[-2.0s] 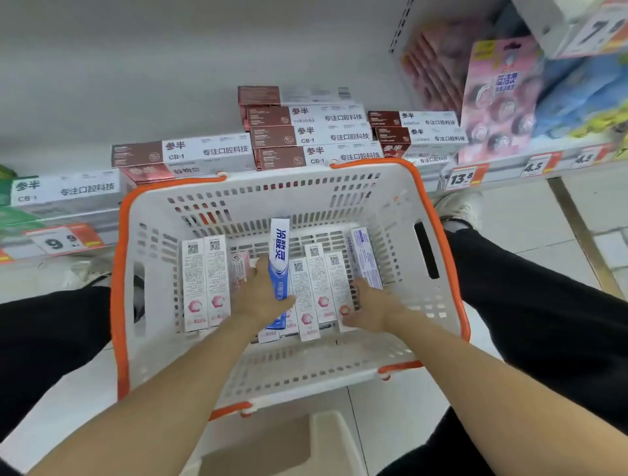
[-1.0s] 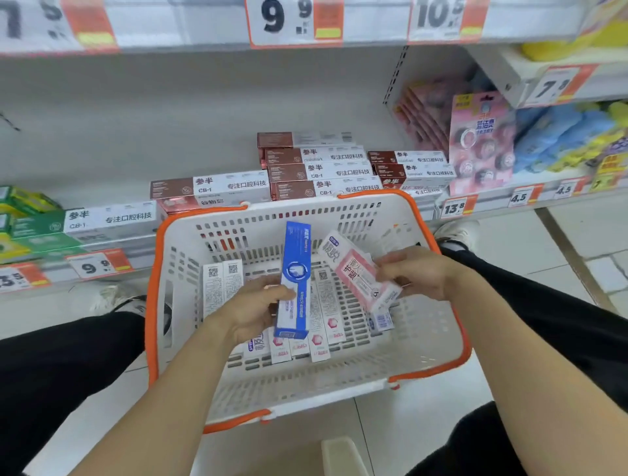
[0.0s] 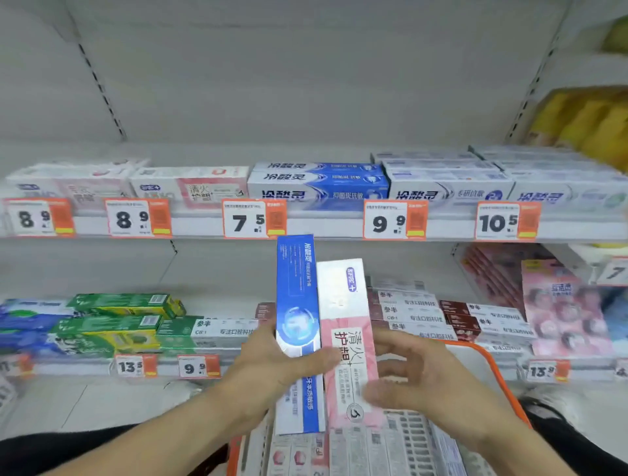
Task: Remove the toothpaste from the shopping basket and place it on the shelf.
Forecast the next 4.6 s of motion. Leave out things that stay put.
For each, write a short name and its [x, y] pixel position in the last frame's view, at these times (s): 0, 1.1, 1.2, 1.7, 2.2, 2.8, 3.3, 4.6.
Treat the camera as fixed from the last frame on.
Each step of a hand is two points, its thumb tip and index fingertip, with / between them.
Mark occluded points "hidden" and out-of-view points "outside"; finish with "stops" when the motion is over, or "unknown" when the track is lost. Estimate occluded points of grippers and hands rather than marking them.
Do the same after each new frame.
blue and white toothpaste box: [298, 332] [162, 232] [167, 233] [215, 210] [333, 180] [337, 154] [316, 118] [312, 153]
pink and white gum-care toothpaste box: [349, 342] [215, 155] [217, 156] [197, 165] stops
left hand: [337, 364]/[330, 326] [193, 231]/[176, 228] [196, 230]/[182, 229] [230, 214]/[226, 207] [314, 184]/[329, 174] [297, 154]/[267, 141] [282, 186]/[248, 154] [281, 195]/[261, 175]
right hand: [359, 395]/[350, 339] [218, 149]/[212, 138] [216, 154]/[212, 142] [239, 159]/[239, 161] [356, 235]/[350, 183] [389, 161]/[373, 155] [355, 116]/[347, 101] [328, 166]/[327, 158]

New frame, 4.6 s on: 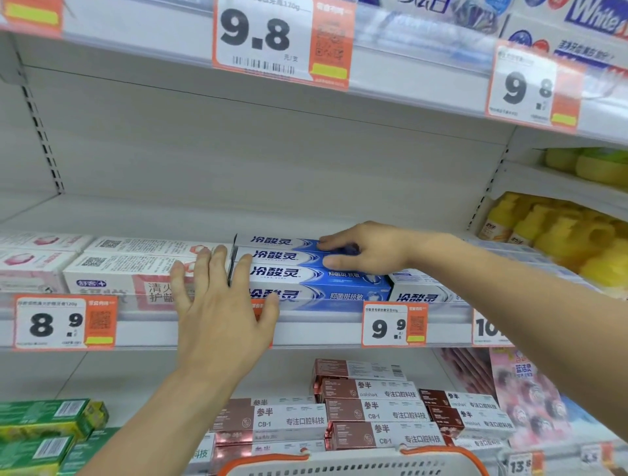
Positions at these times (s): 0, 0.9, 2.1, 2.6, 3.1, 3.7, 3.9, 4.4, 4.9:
pink and white sensitive toothpaste box: hidden outside outside outside outside outside outside outside [241, 346]
left hand: [270, 294]/[243, 264] [389, 451]/[382, 455] outside outside outside outside outside outside [159, 394]/[153, 376]
right hand: [324, 260]/[317, 246] outside outside outside outside outside outside outside [302, 352]/[278, 320]

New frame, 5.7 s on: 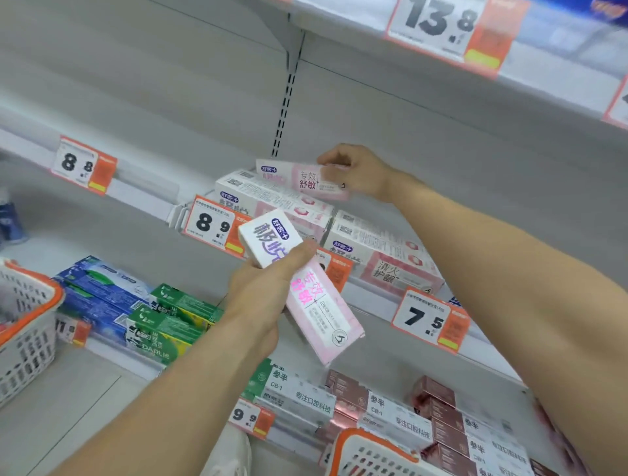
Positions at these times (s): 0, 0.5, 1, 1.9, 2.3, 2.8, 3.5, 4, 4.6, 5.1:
pink and white sensitive toothpaste box: [301, 287] [292, 264] [317, 161] [297, 178] [297, 179] [314, 185] hidden hidden hidden hidden
pink and white sensitive toothpaste box: [302, 180] [290, 187] [290, 187] [290, 187] [290, 187] [290, 187] hidden hidden hidden hidden
left hand: [317, 248]/[305, 254] [305, 225]/[288, 230] [276, 199]/[239, 188] [339, 246]/[321, 205] [339, 247]/[322, 206] [402, 285]/[399, 283] outside outside outside outside
right hand: [323, 173]/[319, 165] [338, 173]/[329, 170] [359, 199]/[348, 162] [324, 201]/[317, 189] [320, 197]/[318, 188] [419, 270]/[413, 272] outside outside outside outside

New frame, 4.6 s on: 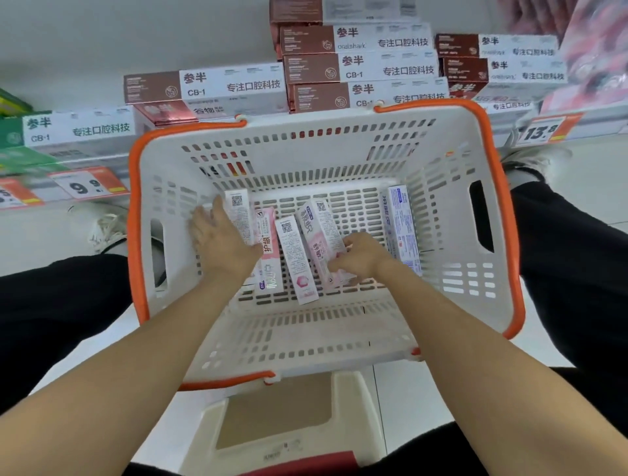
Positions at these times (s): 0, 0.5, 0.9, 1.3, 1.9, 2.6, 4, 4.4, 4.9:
pink and white sensitive toothpaste box: [323, 244] [322, 251] [328, 259] [335, 265] [371, 217] [348, 251] [374, 133] hidden hidden
pink and white sensitive toothpaste box: [239, 216] [254, 237] [258, 242] [267, 237] [276, 216] [280, 285] [266, 181] [24, 34] hidden
left hand: [262, 245]/[216, 198] [270, 260]/[237, 222] [268, 250]/[241, 220] [281, 256]/[264, 218] [291, 226]/[296, 198] [282, 320]/[271, 264] [295, 171]/[304, 131] unknown
right hand: [330, 268]/[338, 250] [326, 265]/[340, 265] [339, 273]/[340, 266] [346, 282]/[346, 272] [380, 227]/[365, 226] [354, 263]/[350, 256] [391, 216]/[356, 143] [142, 208]/outside unknown

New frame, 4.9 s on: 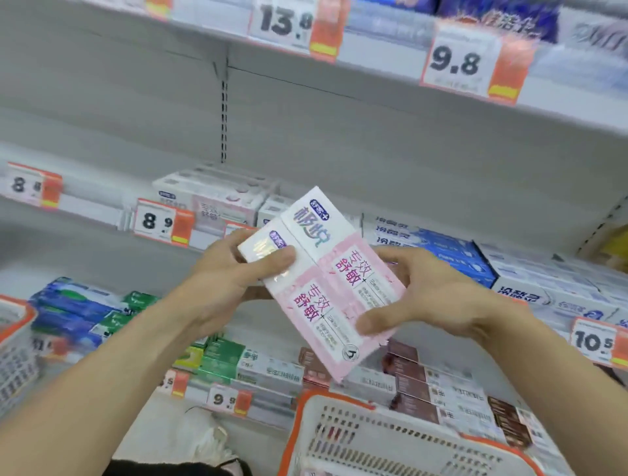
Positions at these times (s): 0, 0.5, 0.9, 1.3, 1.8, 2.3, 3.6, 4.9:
pink and white sensitive toothpaste box: [345, 260] [264, 150] [255, 168] [261, 158] stops
pink and white sensitive toothpaste box: [306, 299] [237, 236] [219, 236] [221, 226] [224, 140] [222, 162] [227, 170] [227, 170]
left hand: [290, 258]/[282, 240] [210, 219]/[201, 216] [190, 224]/[187, 220] [188, 215]/[186, 212] [213, 203]/[173, 189] [256, 236]/[212, 187] [373, 349]/[368, 353] outside
right hand: [366, 334]/[346, 275] [262, 164]/[268, 129] [260, 171]/[259, 146] [254, 132]/[257, 121] [249, 163]/[246, 127] [243, 172]/[242, 145] [377, 391]/[377, 395] outside

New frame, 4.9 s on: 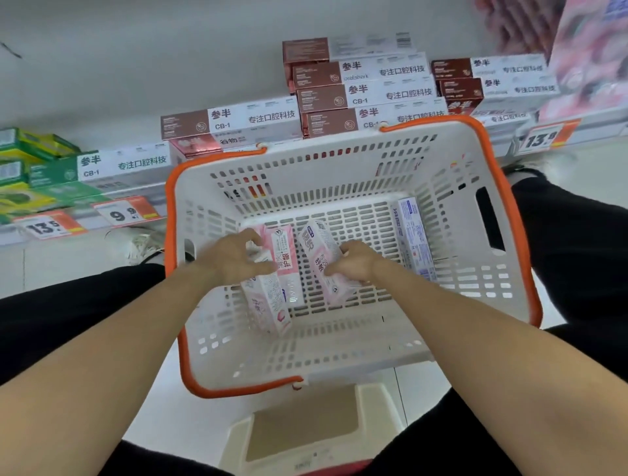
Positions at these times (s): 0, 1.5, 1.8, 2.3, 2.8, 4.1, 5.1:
pink and white sensitive toothpaste box: [327, 263] [94, 63] hidden hidden hidden hidden hidden
pink and white sensitive toothpaste box: [263, 290] [72, 222] outside hidden hidden hidden hidden
left hand: [278, 267]/[263, 249] outside/[24, 111] unknown
right hand: [326, 272]/[337, 259] [225, 162]/[150, 48] outside unknown

